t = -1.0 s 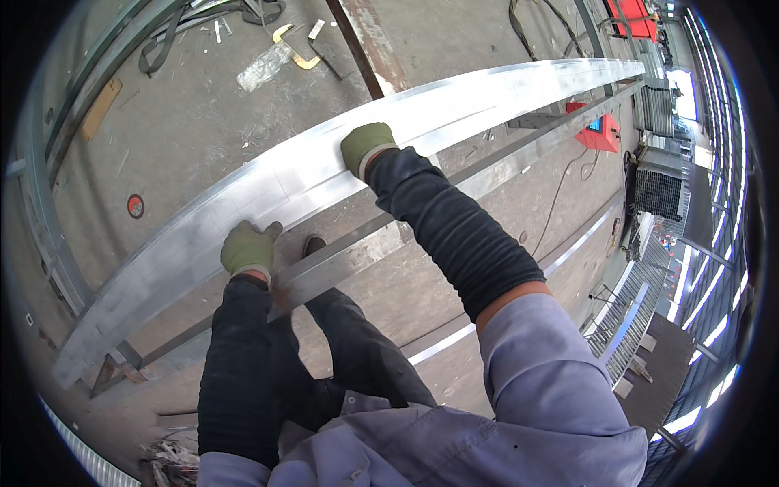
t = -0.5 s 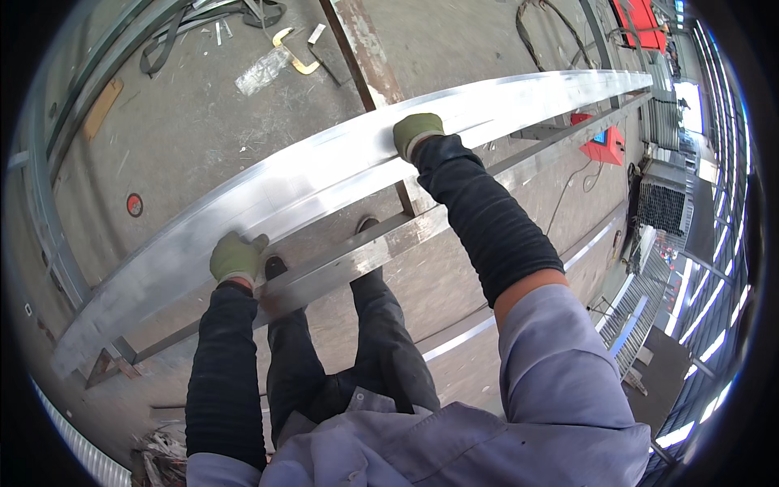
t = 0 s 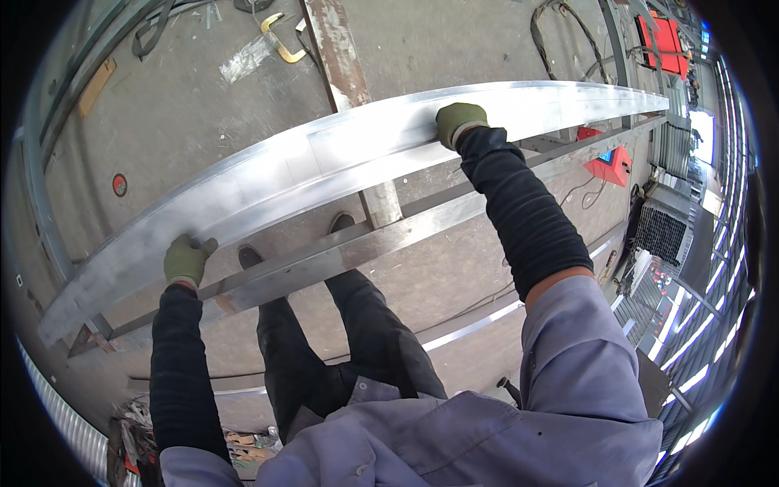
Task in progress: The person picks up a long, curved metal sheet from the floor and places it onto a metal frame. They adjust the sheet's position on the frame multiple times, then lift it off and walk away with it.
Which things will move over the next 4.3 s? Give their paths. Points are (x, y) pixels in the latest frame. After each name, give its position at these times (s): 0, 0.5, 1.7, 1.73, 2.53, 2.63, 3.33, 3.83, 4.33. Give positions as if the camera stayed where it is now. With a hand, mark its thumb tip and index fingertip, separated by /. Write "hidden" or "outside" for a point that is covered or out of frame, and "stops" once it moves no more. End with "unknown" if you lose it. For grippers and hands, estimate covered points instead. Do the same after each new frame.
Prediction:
long narrow silver metal strip: (275, 208) (283, 207) (286, 204) (287, 205) (285, 207) (285, 207) (285, 206) (237, 246) (255, 342)
left hand: (213, 243)/(195, 246) (210, 245)/(191, 249) (204, 247)/(186, 252) (205, 246)/(187, 251) (207, 245)/(189, 251) (207, 245)/(189, 251) (205, 245)/(188, 244) (223, 264)/(209, 246) (257, 357)/(251, 332)
right hand: (446, 129)/(447, 128) (468, 121)/(469, 120) (478, 128)/(478, 127) (478, 128)/(476, 127) (483, 124)/(483, 122) (484, 123)/(483, 122) (354, 271)/(351, 264) (386, 304)/(391, 307) (404, 332)/(396, 342)

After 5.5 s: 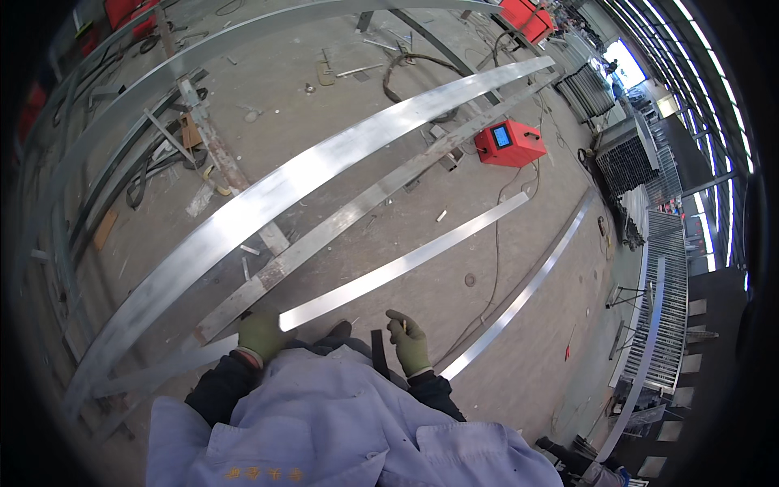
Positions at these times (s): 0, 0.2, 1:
long narrow silver metal strip: (307, 312) (347, 310) (397, 197)
small marking pen: (404, 325) (432, 318) (457, 182)
left hand: (296, 334)/(278, 318) (348, 327)/(333, 308) (354, 226)/(341, 218)
right hand: (393, 320)/(388, 315) (419, 312)/(414, 314) (448, 174)/(447, 183)

